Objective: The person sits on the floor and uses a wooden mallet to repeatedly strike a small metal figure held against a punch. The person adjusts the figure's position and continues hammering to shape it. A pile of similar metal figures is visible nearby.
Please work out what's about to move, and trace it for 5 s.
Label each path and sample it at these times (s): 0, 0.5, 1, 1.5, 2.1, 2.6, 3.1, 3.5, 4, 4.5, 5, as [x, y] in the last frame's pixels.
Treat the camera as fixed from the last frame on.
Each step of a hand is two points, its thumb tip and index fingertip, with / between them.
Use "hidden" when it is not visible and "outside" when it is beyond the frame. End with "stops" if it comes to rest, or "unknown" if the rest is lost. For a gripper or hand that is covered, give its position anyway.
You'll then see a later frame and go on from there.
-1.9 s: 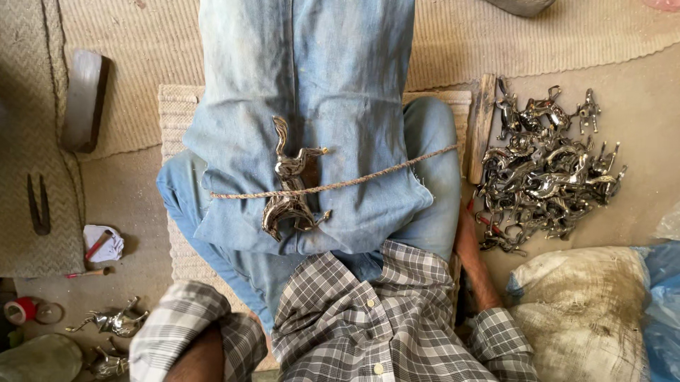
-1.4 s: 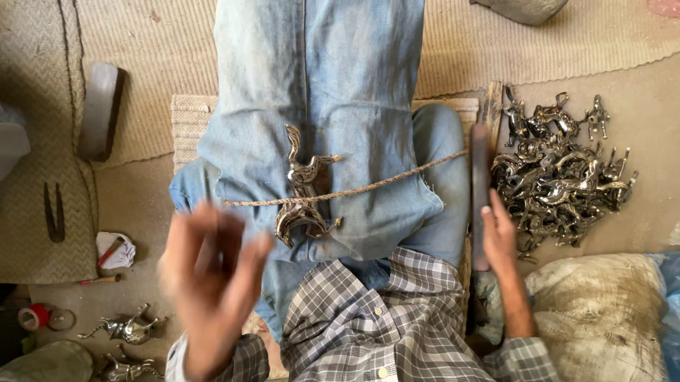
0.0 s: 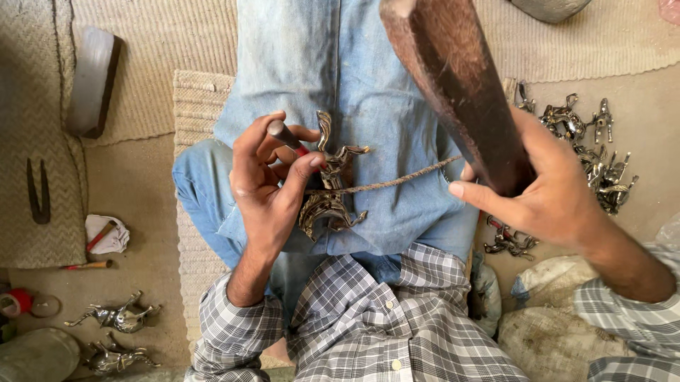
dark wooden mallet: [462, 90] [408, 69] [406, 102] [406, 122] [414, 141] [421, 141] [419, 129] [438, 153] [426, 168] [508, 210] [436, 206]
metal punch with red band: [296, 146] [302, 143] [310, 147] hidden hidden hidden [301, 176] [323, 172] [351, 168] [359, 179] [365, 189]
left hand: [314, 156]/[275, 114] [319, 151]/[289, 105] [321, 156]/[301, 115] [319, 161]/[307, 132] [322, 170]/[311, 158] [309, 168]/[285, 138] [315, 169]/[299, 158] [312, 171]/[321, 160] [345, 179]/[369, 149] [350, 189]/[389, 160] [337, 185]/[389, 174]
right hand: [459, 191]/[474, 111] [447, 168]/[461, 42] [472, 133]/[422, 64] [492, 139]/[429, 88] [487, 155]/[434, 115] [489, 155]/[428, 126] [482, 158]/[463, 121] [485, 173]/[493, 140] [455, 206]/[472, 161] [457, 226]/[507, 203] [451, 224]/[491, 208]

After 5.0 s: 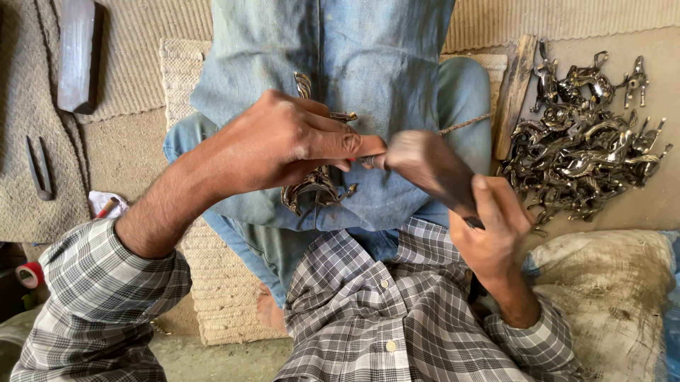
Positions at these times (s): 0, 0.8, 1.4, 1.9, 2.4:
dark wooden mallet: [441, 178] [487, 200] [516, 153] [451, 157] outside
metal punch with red band: [361, 160] [340, 135] [266, 103] [15, 115] [139, 129]
left hand: [332, 157]/[386, 144] [325, 142]/[362, 129] [267, 118]/[252, 74] [38, 93]/[52, 86] [132, 75]/[164, 86]
right hand: [457, 198]/[500, 179] [455, 201]/[495, 182] [456, 202]/[480, 181] [424, 237]/[462, 154] outside

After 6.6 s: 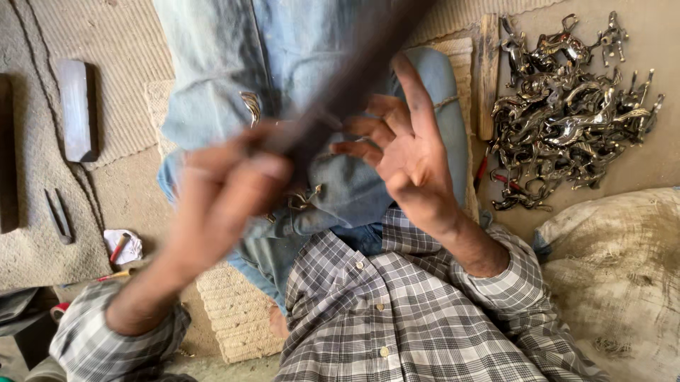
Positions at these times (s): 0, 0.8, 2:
dark wooden mallet: [345, 85] [526, 121] [512, 70]
metal punch with red band: hidden [230, 120] [268, 140]
left hand: [261, 156]/[270, 141] [247, 129]/[220, 108] [281, 152]/[271, 110]
right hand: [407, 164]/[405, 75] [448, 175]/[469, 144] [460, 130]/[510, 23]

